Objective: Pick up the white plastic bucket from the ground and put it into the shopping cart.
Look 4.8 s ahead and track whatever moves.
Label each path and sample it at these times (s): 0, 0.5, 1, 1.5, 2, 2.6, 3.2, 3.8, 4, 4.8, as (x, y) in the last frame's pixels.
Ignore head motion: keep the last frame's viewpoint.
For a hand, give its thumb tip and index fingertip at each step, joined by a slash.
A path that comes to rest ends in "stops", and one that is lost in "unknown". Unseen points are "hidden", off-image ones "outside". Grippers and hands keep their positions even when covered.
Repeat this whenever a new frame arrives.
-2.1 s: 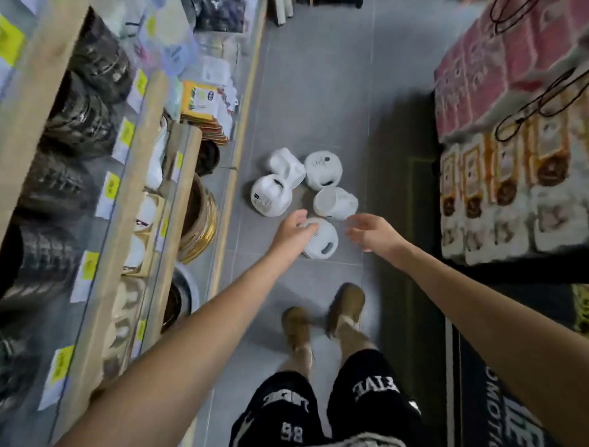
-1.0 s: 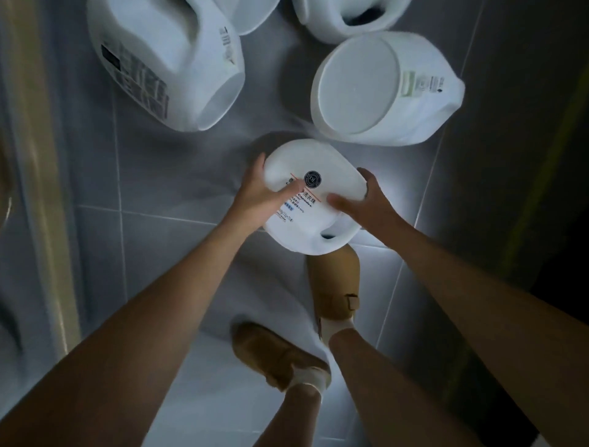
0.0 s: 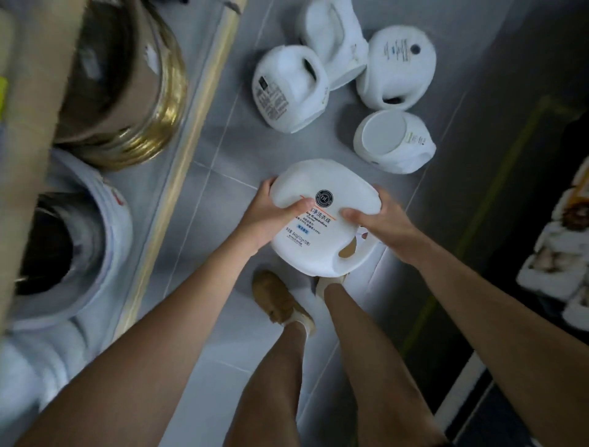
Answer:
white plastic jug with handle: (325, 218) hidden hidden hidden hidden hidden hidden hidden hidden outside

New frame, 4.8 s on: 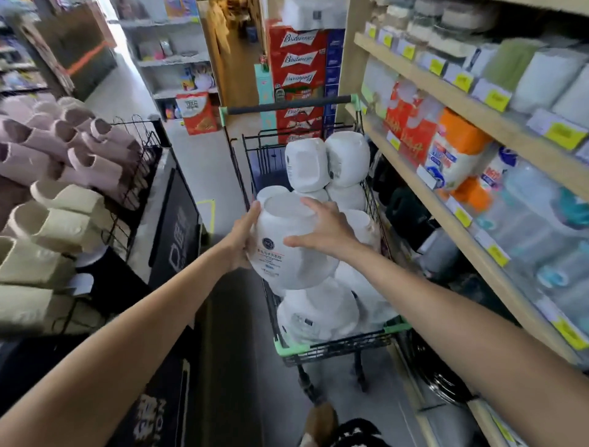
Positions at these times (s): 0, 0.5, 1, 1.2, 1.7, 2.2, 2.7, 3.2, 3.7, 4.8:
white plastic jug with handle: (291, 241) (260, 179) (251, 148) (252, 144) (249, 138) (233, 130) hidden hidden hidden hidden
left hand: (260, 200)/(264, 220) (252, 162)/(252, 172) (256, 143)/(258, 150) (260, 144)/(258, 146) (270, 134)/(264, 125) (366, 130)/(380, 118) outside unknown
right hand: (283, 239)/(301, 197) (256, 186)/(275, 158) (249, 166)/(272, 149) (250, 161)/(274, 146) (269, 155)/(289, 145) (366, 181)/(391, 167) outside unknown

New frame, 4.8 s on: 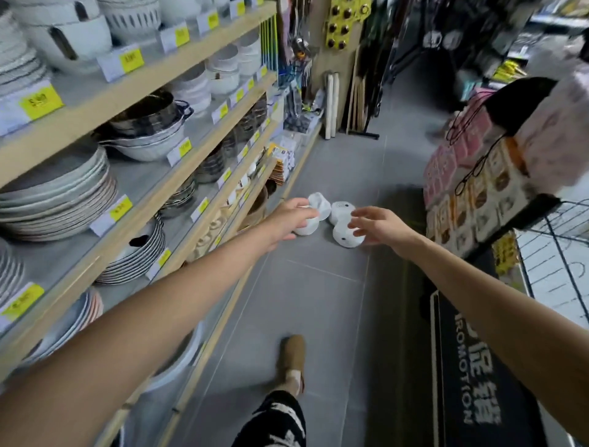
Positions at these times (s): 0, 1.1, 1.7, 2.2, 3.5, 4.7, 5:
white plastic jug with handle: (348, 234) (348, 234) (348, 234) (345, 233) (354, 219) (297, 122) (247, 198)
left hand: (319, 210)/(314, 200) (384, 118)/(373, 123) (356, 178)/(347, 181) (343, 224)/(336, 228) (348, 204)/(340, 207) (298, 95)/(257, 123) (230, 185)/(154, 241)
right hand: (351, 220)/(350, 219) (394, 128)/(392, 128) (362, 191)/(361, 190) (345, 231)/(349, 219) (355, 209)/(359, 203) (323, 121)/(277, 71) (288, 190)/(198, 119)

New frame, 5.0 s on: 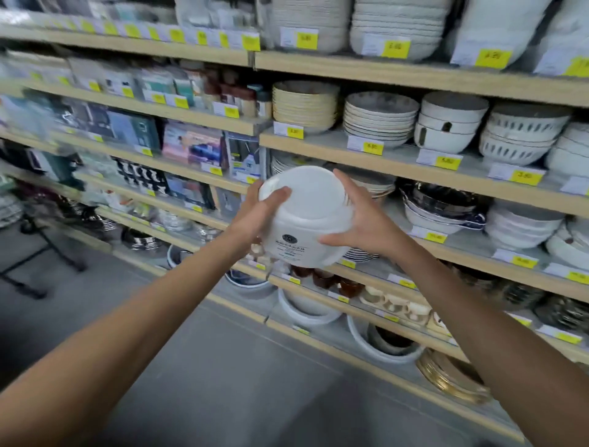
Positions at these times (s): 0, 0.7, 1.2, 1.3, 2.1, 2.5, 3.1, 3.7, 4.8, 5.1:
white plastic jug with handle: (306, 217) (129, 169) (56, 156) (38, 156) outside outside outside outside outside hidden
left hand: (285, 186)/(265, 178) (117, 160)/(108, 165) (34, 155)/(29, 162) (17, 153)/(17, 164) outside outside outside outside outside outside/(3, 92)
right hand: (319, 239)/(334, 172) (147, 184)/(147, 146) (72, 167)/(59, 140) (56, 168)/(41, 142) outside outside outside outside outside (5, 111)/(20, 104)

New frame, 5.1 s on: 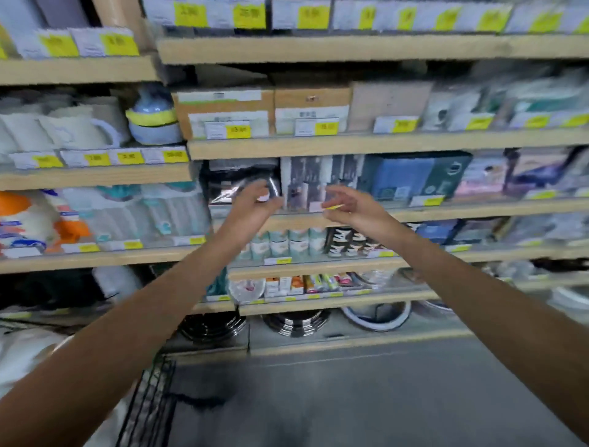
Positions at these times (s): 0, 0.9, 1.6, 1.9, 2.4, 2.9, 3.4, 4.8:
left hand: (281, 196)/(272, 183) outside outside outside outside outside outside outside
right hand: (327, 219)/(324, 195) outside outside outside outside outside outside outside

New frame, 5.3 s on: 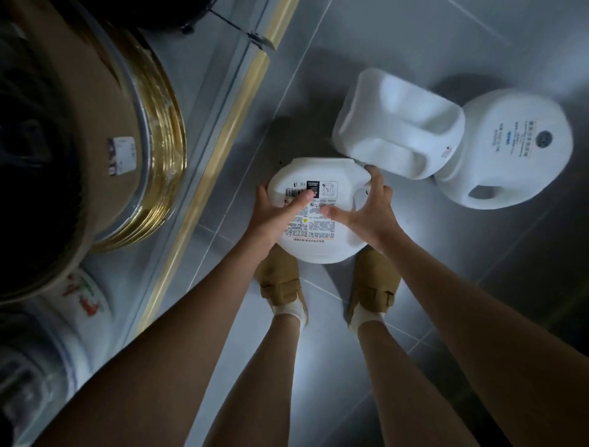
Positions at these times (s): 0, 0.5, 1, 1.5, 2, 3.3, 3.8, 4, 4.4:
white plastic jug with handle: (319, 210) (385, 271) hidden hidden hidden outside outside outside outside
left hand: (309, 197)/(282, 183) (351, 257)/(235, 182) unknown
right hand: (319, 201)/(358, 164) (390, 267)/(481, 72) unknown

